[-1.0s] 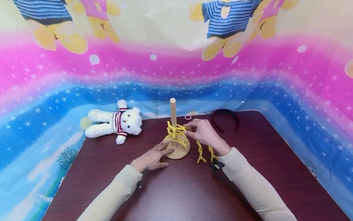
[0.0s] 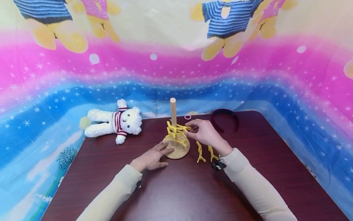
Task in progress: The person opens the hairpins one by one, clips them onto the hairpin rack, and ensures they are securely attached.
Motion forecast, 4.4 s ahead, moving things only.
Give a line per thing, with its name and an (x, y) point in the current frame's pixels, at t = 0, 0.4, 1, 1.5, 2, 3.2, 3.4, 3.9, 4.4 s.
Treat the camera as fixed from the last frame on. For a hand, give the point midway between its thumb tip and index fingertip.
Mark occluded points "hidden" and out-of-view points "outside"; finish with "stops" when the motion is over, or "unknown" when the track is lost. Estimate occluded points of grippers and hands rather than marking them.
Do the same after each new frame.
yellow hair clip: hidden (218, 148) (218, 148) (218, 148) (218, 148) (216, 147) (217, 147) (217, 145) (217, 140)
right hand: (187, 130) (193, 131) (204, 135) (212, 139) (219, 145) (223, 154) (224, 155) (226, 152) (227, 144)

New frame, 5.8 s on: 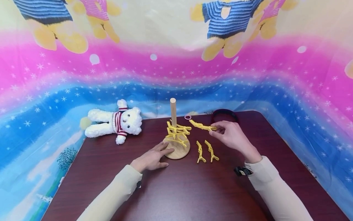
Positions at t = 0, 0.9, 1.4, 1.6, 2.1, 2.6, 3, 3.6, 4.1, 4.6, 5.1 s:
yellow hair clip: (202, 126) (190, 124) (180, 124) (178, 124) (176, 124) (179, 122) stops
right hand: (212, 130) (199, 129) (192, 126) (189, 125) (186, 125) (187, 124) (188, 124) (190, 125) (195, 125) (201, 130) (208, 136)

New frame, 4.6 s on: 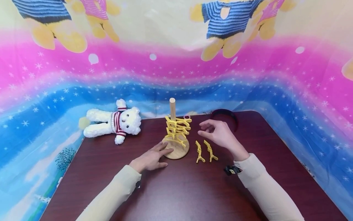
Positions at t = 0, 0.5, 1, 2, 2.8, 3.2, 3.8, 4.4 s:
yellow hair clip: (210, 151) (210, 151) (210, 151) (210, 150) (209, 149) (209, 149) (210, 144) (210, 133)
right hand: (201, 130) (207, 136) (212, 144) (214, 158) (216, 158) (217, 158) (219, 148) (219, 138)

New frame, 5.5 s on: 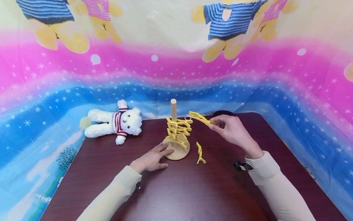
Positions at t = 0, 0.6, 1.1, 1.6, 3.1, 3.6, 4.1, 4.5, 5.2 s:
yellow hair clip: (202, 118) (193, 117) (186, 115) (180, 114) stops
right hand: (211, 125) (202, 123) (194, 121) (188, 120) (188, 118) (190, 119) (200, 127) (203, 140) (204, 151)

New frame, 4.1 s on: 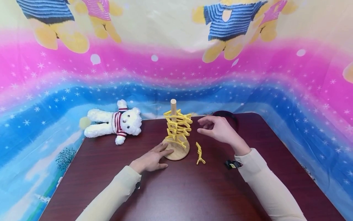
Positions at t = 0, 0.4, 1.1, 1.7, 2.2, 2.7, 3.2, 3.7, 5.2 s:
yellow hair clip: (200, 153) (200, 153) (200, 153) (200, 153) (200, 152) (200, 150) (201, 150) (202, 148) (205, 123)
right hand: (199, 127) (203, 140) (204, 151) (205, 160) (204, 160) (206, 160) (208, 160) (210, 155) (214, 127)

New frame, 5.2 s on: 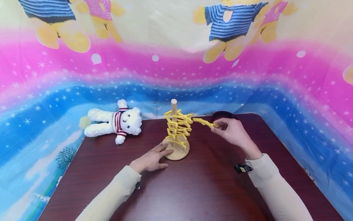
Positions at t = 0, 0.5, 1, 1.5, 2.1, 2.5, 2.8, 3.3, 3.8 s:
yellow hair clip: (205, 123) (203, 114) (199, 110) (191, 110) (181, 108) (180, 108) stops
right hand: (214, 128) (212, 119) (210, 115) (202, 115) (191, 114) (189, 113) stops

